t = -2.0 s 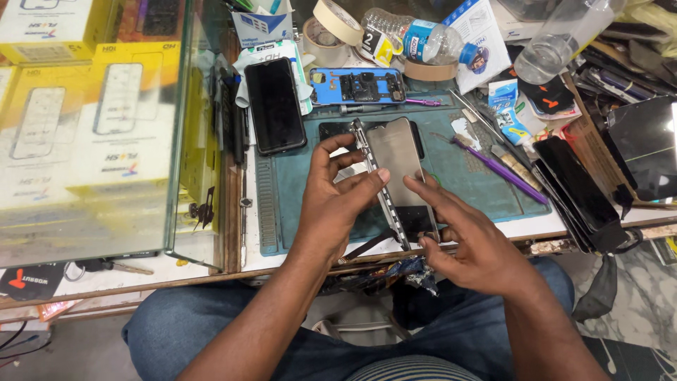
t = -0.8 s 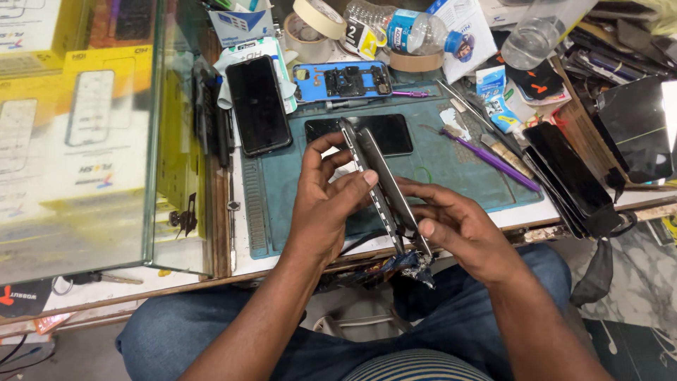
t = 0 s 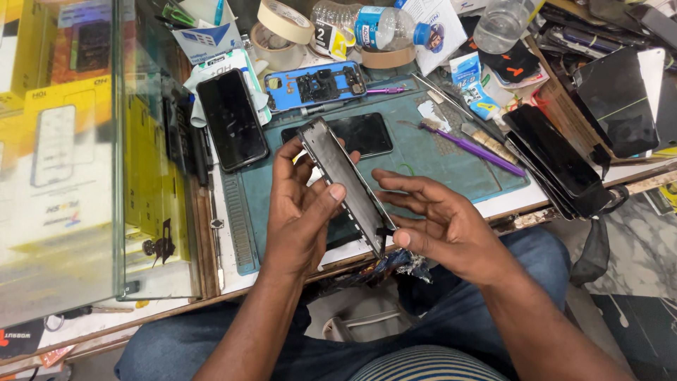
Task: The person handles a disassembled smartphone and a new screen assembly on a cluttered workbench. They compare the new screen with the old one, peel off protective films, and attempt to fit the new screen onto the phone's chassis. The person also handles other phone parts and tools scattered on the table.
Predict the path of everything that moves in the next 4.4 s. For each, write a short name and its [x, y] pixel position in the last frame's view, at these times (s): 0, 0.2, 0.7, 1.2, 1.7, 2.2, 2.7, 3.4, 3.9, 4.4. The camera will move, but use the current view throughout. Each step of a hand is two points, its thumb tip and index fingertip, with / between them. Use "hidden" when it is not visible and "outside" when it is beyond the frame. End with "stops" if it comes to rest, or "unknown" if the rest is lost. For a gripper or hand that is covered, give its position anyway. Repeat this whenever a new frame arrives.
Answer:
silver phone chassis: [341, 186] [344, 186] [341, 188] [338, 187] [332, 192] [324, 196] [315, 202] [316, 200] hidden hidden
cracked phone screen: [363, 185] [368, 174] [352, 183] [344, 180] [340, 185] [339, 189] [331, 191] [331, 188] stops
left hand: [341, 189]/[309, 137] [341, 188]/[310, 138] [345, 187]/[312, 138] [343, 187]/[310, 139] [330, 184]/[305, 136] [331, 197]/[312, 135] [311, 185]/[307, 134] [310, 179]/[313, 136] [313, 178]/[319, 137] [317, 176]/[321, 143]
right hand: [398, 238]/[384, 181] [392, 230]/[386, 178] [382, 233]/[377, 193] [375, 238]/[371, 210] [379, 261]/[362, 209] [376, 279]/[363, 216] [377, 248]/[363, 211] [374, 247]/[370, 227] [362, 250]/[357, 229] [377, 229]/[384, 192]

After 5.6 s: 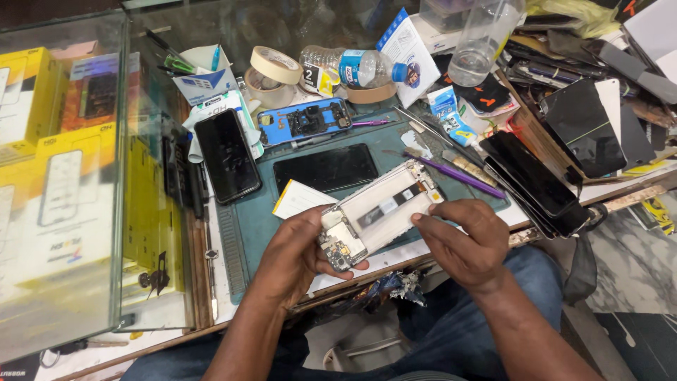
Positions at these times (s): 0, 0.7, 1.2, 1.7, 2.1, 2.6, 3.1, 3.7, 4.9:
silver phone chassis: [381, 213] [380, 225] [380, 227] [385, 268] [326, 228] [287, 202] [296, 210] [313, 224] [330, 238]
white battery with yellow edges: [301, 200] [301, 200] [301, 200] [301, 200] [301, 200] [331, 198] [340, 161] stops
small circuit board: hidden hidden hidden hidden hidden [326, 233] [326, 233] hidden [380, 204]
left hand: [322, 213]/[347, 210] [345, 231]/[351, 216] [349, 236]/[348, 216] [362, 278]/[366, 258] [302, 244]/[310, 214] [272, 216]/[270, 190] [278, 217]/[280, 195] [293, 225]/[304, 208] [314, 235]/[321, 222]
right hand: [420, 219]/[417, 217] [434, 201]/[426, 204] [429, 206]/[423, 207] [429, 236]/[422, 238] [387, 200]/[378, 199] [329, 218]/[339, 184] [342, 228]/[342, 216] [351, 233]/[348, 219] [386, 199]/[383, 184]

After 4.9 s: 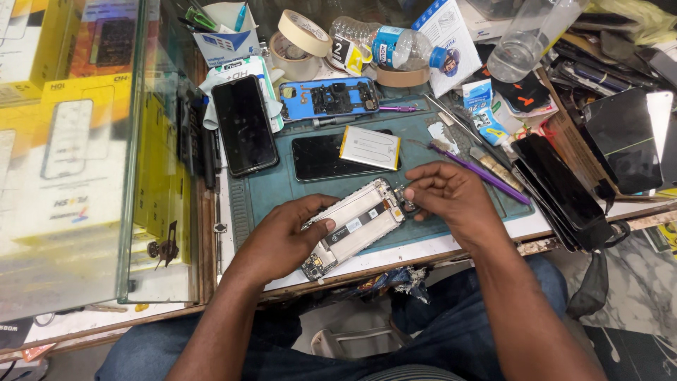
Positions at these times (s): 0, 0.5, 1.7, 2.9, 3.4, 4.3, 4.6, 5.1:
silver phone chassis: [350, 228] [352, 229] [354, 229] [365, 232] [363, 230] [364, 232] stops
small circuit board: [404, 198] [397, 201] [392, 197] [390, 200] [388, 196] [388, 199] [391, 199] [394, 201]
left hand: [334, 222]/[341, 209] [337, 225]/[343, 209] [338, 225]/[344, 210] [382, 206]/[376, 188] [376, 198]/[374, 184] [381, 200]/[377, 189] [384, 198]/[379, 189] [390, 202]/[379, 194]
right hand: [410, 193]/[408, 177] [404, 199]/[400, 191] [397, 204]/[396, 188] [393, 206]/[396, 201] [398, 204]/[398, 199] [396, 204]/[400, 201] [399, 206]/[402, 201] [401, 207]/[402, 201]

